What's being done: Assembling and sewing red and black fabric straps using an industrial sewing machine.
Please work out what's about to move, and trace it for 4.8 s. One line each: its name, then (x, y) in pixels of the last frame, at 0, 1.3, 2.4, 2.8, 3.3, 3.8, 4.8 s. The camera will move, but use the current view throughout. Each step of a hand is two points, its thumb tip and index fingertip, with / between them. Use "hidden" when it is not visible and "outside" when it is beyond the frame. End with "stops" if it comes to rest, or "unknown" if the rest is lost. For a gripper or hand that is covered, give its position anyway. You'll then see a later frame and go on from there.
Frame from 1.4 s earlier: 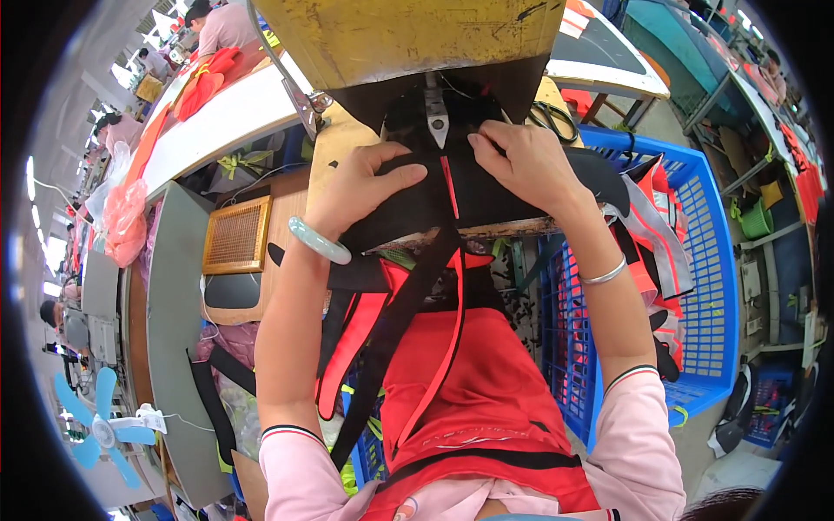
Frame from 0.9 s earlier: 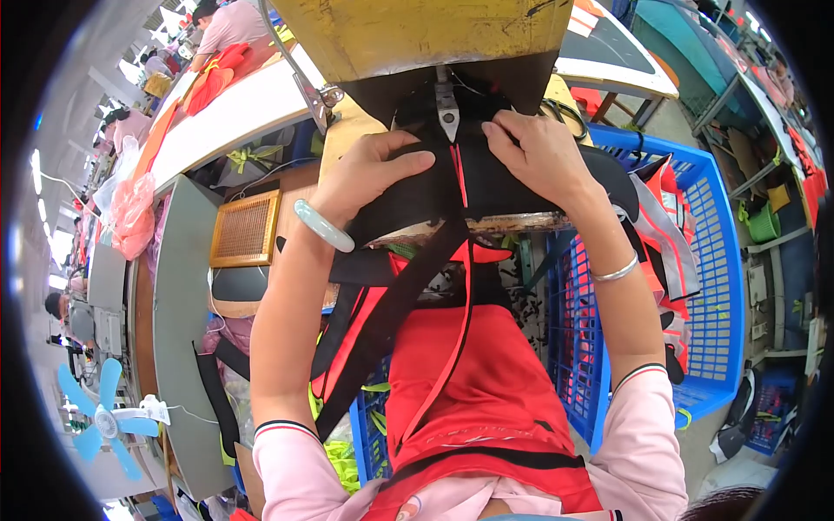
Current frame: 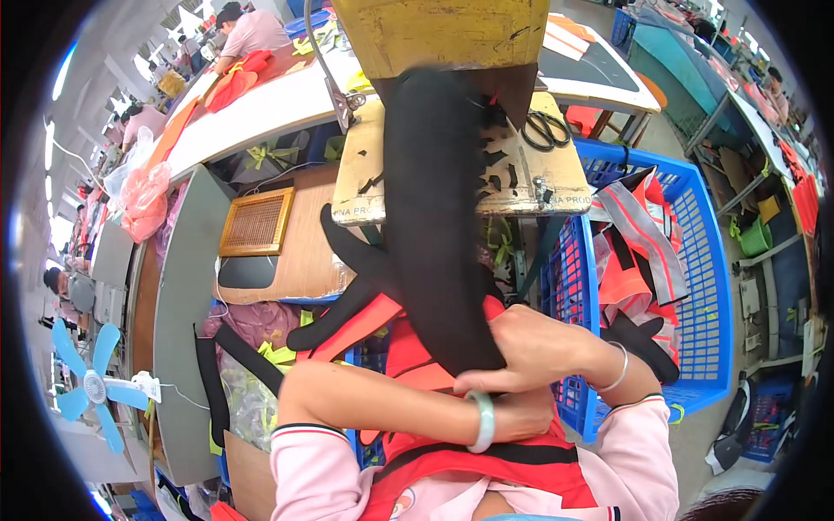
chain of red and black fabric straps: (404, 293) (421, 278) (423, 243) (433, 199) (435, 187) (400, 272) (380, 310)
left hand: (530, 407)/(526, 400) (442, 256)/(439, 246) (441, 211)/(433, 202) (443, 161)/(433, 165) (439, 146)/(437, 150) (502, 320)/(503, 317) (493, 336)/(503, 326)
right hand: (474, 396)/(483, 354) (492, 275)/(489, 250) (498, 209)/(510, 202) (483, 161)/(492, 167) (482, 141)/(495, 150) (485, 262)/(479, 243) (631, 295)/(627, 293)

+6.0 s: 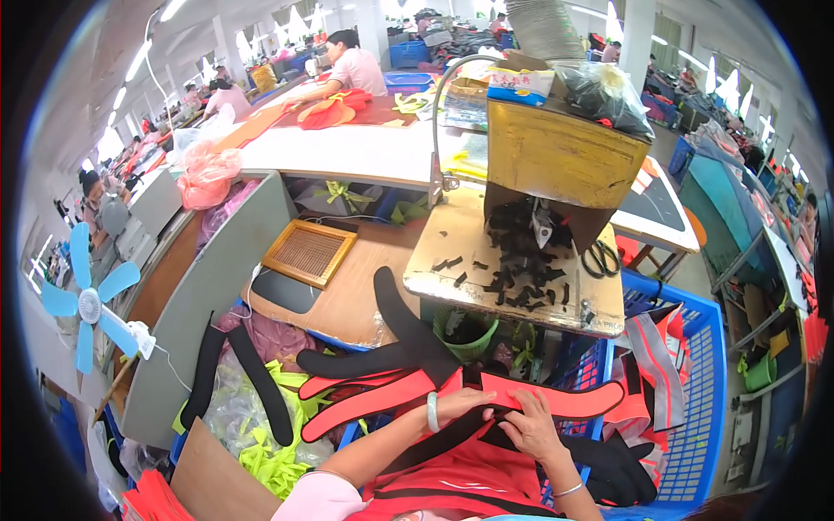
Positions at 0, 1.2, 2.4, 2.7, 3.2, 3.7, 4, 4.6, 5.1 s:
chain of red and black fabric straps: (417, 378) (494, 325) (463, 313) (463, 332) (467, 373) (502, 359) (500, 331) (490, 330) (484, 363)
black and red fabric strap: (554, 401) (605, 340) (637, 393) (618, 428) hidden hidden hidden hidden hidden
red strap with black edging: hidden hidden hidden hidden (585, 403) (624, 352) (611, 319) (597, 291) (603, 328)
left hand: (496, 395)/(496, 413) (516, 292)/(508, 287) (484, 277)/(480, 282) (485, 300)/(482, 297) (470, 376)/(485, 321) (508, 332)/(517, 314) (504, 289)/(501, 282) (502, 259)/(495, 253) (476, 332)/(486, 299)
right hand: (502, 427)/(507, 419) (581, 301)/(591, 302) (618, 371)/(627, 375) (614, 393)/(624, 382) (506, 374)/(507, 367) (571, 329)/(572, 323) (559, 282)/(559, 281) (553, 252)/(553, 253) (579, 285)/(578, 286)

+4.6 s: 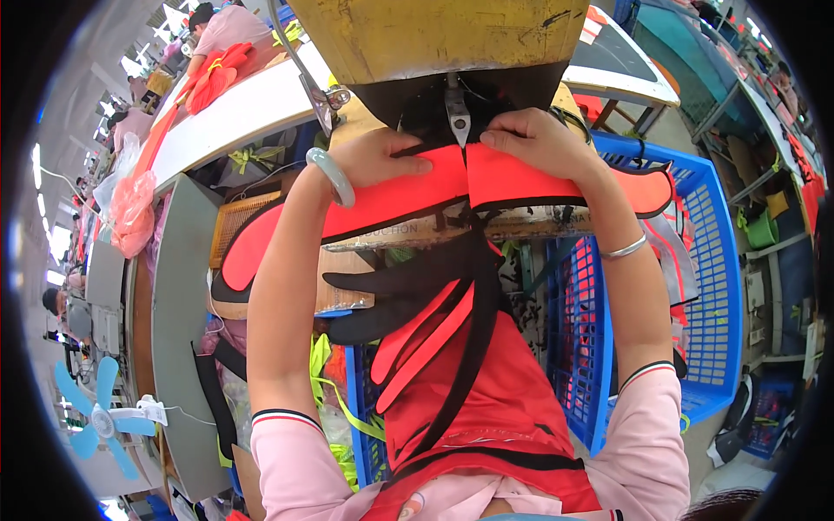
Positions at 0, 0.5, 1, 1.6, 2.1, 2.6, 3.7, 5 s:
chain of red and black fabric straps: (437, 267) (441, 315) (427, 310) (424, 309) (427, 249) (419, 249) (352, 467) (444, 332)
red strap with black edging: (567, 180) (589, 239) (606, 308) hidden hidden hidden hidden hidden
black and red fabric strap: hidden hidden hidden (610, 256) (560, 189) (563, 185) hidden (573, 333)
left hand: (423, 169)/(414, 162) (420, 277)/(415, 234) (462, 321)/(463, 298) (416, 260)/(420, 243) (408, 179)/(405, 163) (395, 176)/(394, 169) (298, 470)/(309, 453) (446, 343)/(433, 290)
right hand: (487, 141)/(490, 140) (537, 183)/(536, 182) (540, 247)/(549, 214) (529, 254)/(526, 234) (500, 173)/(503, 165) (517, 166)/(515, 155) (420, 464)/(404, 452) (538, 313)/(535, 279)

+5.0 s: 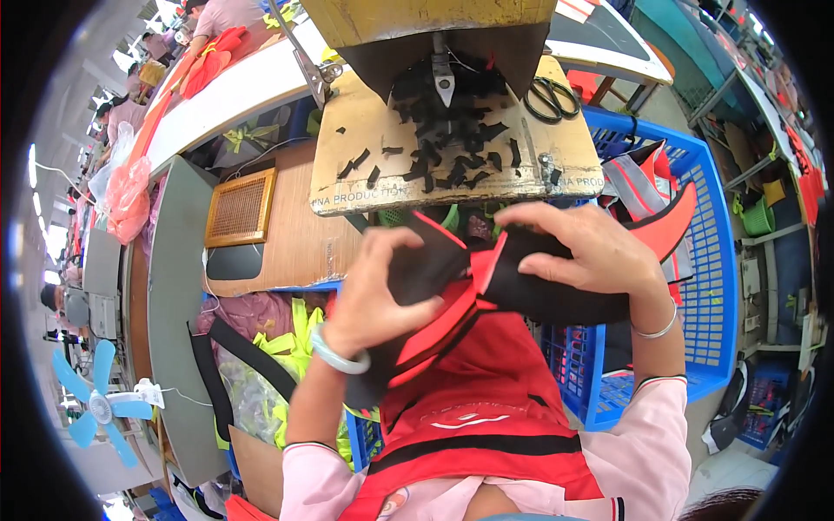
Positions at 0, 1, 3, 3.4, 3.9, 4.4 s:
chain of red and black fabric straps: (430, 287) (394, 198) (438, 287) (405, 277) (424, 230) (424, 191)
black and red fabric strap: (560, 287) (547, 161) (589, 255) hidden hidden hidden
black and red fabric strap: hidden hidden hidden (545, 247) (585, 232) (560, 155)
left hand: (433, 300)/(419, 245) (397, 147)/(397, 103) (453, 299)/(429, 258) (408, 289)/(387, 247) (385, 200)/(375, 187) (383, 124)/(380, 132)
right hand: (524, 265)/(520, 232) (507, 124)/(512, 102) (561, 184)/(558, 175) (487, 277)/(479, 264) (515, 203)/(512, 183) (494, 124)/(490, 124)

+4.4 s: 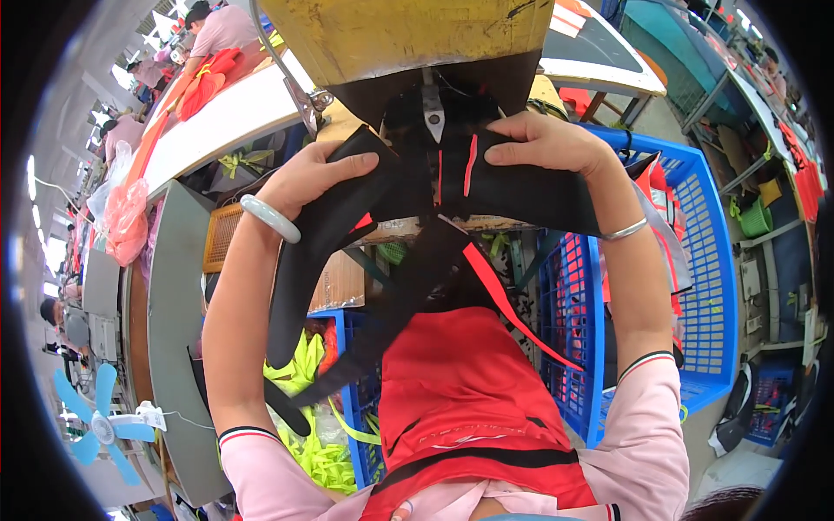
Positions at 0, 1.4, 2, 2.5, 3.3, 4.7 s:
chain of red and black fabric straps: (417, 228) (415, 258) (418, 243) (421, 252) (424, 278) (412, 404)
black and red fabric strap: (554, 193) (648, 353) (648, 353) (648, 353) (648, 353) hidden
left hand: (374, 161)/(372, 167) (390, 191)/(384, 191) (385, 156)/(383, 163) (378, 148)/(376, 156) (308, 215)/(318, 217) unknown
right hand: (486, 159)/(483, 156) (468, 181)/(467, 167) (444, 151)/(445, 154) (448, 141)/(443, 143) (517, 218)/(513, 204) (442, 381)/(443, 372)

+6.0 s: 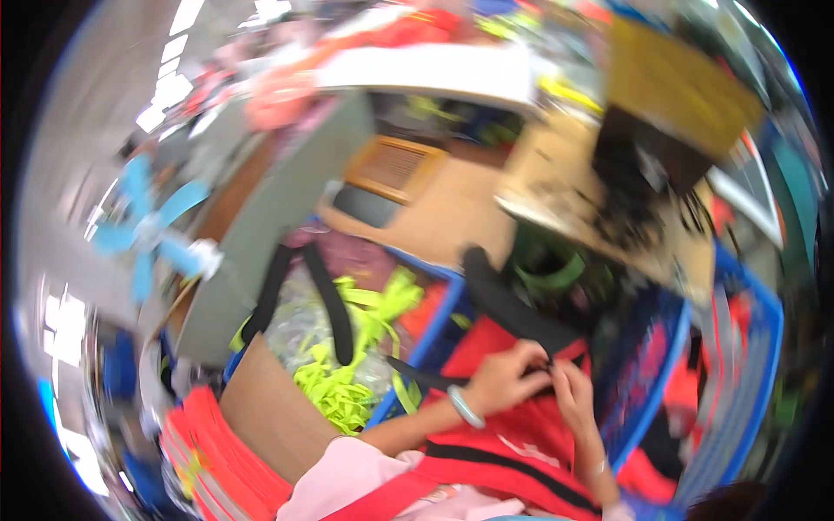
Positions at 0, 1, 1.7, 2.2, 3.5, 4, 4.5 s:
chain of red and black fabric straps: (528, 345) (508, 391) (627, 252) (620, 227) (615, 307) (620, 226) (626, 210)
left hand: (547, 377)/(541, 358) (528, 398)/(526, 387) (634, 222)/(624, 215) (622, 189)/(612, 186) (594, 301)/(603, 281) (596, 212)/(578, 194) (602, 192)/(586, 176)
right hand: (554, 371)/(548, 368) (573, 396)/(575, 385) (675, 236)/(679, 240) (663, 198)/(669, 207) (670, 309)/(677, 310) (672, 218)/(673, 219) (677, 195)/(678, 199)

